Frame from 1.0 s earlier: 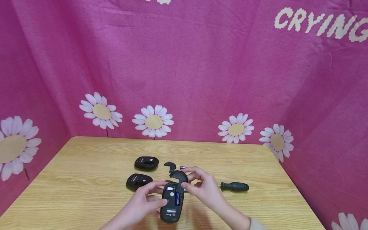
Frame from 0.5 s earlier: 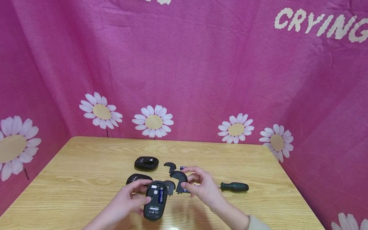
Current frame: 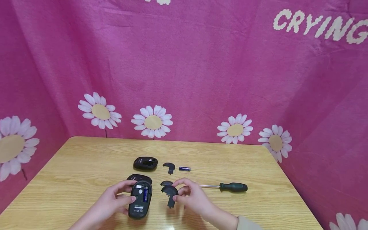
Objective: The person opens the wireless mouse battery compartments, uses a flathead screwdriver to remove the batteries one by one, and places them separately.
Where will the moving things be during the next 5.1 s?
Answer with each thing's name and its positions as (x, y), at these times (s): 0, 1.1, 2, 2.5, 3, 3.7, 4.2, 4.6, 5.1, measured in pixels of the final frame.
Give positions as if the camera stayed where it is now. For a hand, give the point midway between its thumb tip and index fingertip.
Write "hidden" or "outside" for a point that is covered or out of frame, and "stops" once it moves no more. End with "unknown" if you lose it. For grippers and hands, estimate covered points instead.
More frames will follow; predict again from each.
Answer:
black wireless mouse: (140, 200) (135, 200) (134, 198) (140, 197) (149, 199) (164, 206) (170, 210) (171, 209) (177, 196)
black battery cover: (171, 193) (166, 207) stops
blue AA battery: (145, 195) (140, 195) (140, 193) (145, 192) (155, 194) (173, 204) (178, 210) (179, 210) (183, 198)
left hand: (141, 186) (136, 186) (136, 184) (141, 183) (150, 182) (167, 188) (172, 191) (172, 190) (172, 184)
right hand: (175, 189) (173, 205) (176, 202) (180, 193) (176, 186) (175, 187) (178, 191) (180, 190) (187, 180)

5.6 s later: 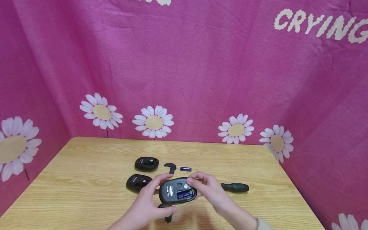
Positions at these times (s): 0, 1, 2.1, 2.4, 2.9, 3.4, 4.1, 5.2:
black wireless mouse: (178, 192) (175, 192) (158, 191) stops
green-handled screwdriver: (227, 187) (227, 187) (227, 187) (224, 186) (224, 187) (224, 187) (224, 187) (219, 179)
blue AA battery: (185, 194) (180, 196) (163, 195) stops
left hand: (179, 186) (180, 187) (164, 186) stops
right hand: (188, 178) (189, 177) (215, 174) (218, 179) (222, 185) (223, 185) (223, 186) (217, 175)

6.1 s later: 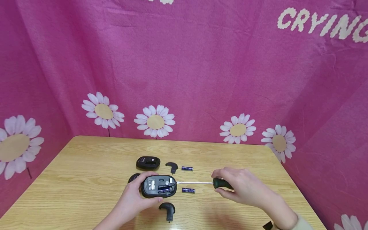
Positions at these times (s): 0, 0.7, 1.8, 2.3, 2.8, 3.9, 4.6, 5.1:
green-handled screwdriver: (218, 183) (215, 188) (210, 191) (212, 189) (208, 189) (204, 191) (209, 183) (218, 175)
blue AA battery: (164, 190) (166, 193) (166, 196) (165, 195) (163, 189) (165, 184) (163, 184) (159, 184)
right hand: (214, 181) (212, 186) (209, 189) (211, 188) (208, 188) (204, 188) (210, 180) (218, 173)

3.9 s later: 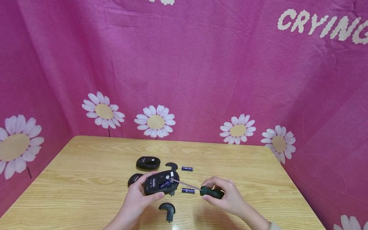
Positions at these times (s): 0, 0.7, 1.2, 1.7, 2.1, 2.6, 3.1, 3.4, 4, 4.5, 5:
black wireless mouse: (161, 183) (158, 182) (155, 183) (155, 183) (154, 184) (155, 185) (155, 185) (156, 185) (159, 187) (165, 190) (169, 192)
green-handled screwdriver: (205, 191) (210, 183) (219, 175) (222, 169) (225, 173) (226, 175) (225, 175) (229, 177) stops
blue AA battery: (166, 184) (163, 184) (159, 185) (159, 185) (158, 186) (159, 186) (159, 187) (160, 187) (164, 189) (170, 192) (173, 195)
left hand: (165, 179) (163, 177) (160, 178) (159, 180) (159, 181) (160, 180) (160, 180) (161, 179) (165, 180) (170, 183) (173, 187)
right hand: (205, 189) (211, 180) (218, 173) (222, 167) (225, 170) (226, 172) (226, 171) (223, 169) (217, 164) (196, 180) (184, 189)

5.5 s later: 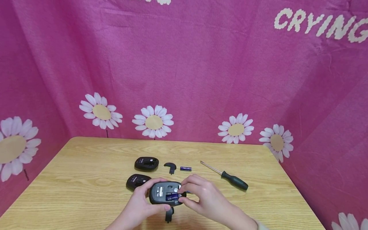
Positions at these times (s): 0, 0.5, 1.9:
black wireless mouse: (167, 194) (161, 190) (138, 207)
blue AA battery: (173, 197) (177, 191) (188, 208)
left hand: (172, 188) (166, 185) (145, 203)
right hand: (181, 193) (187, 188) (195, 203)

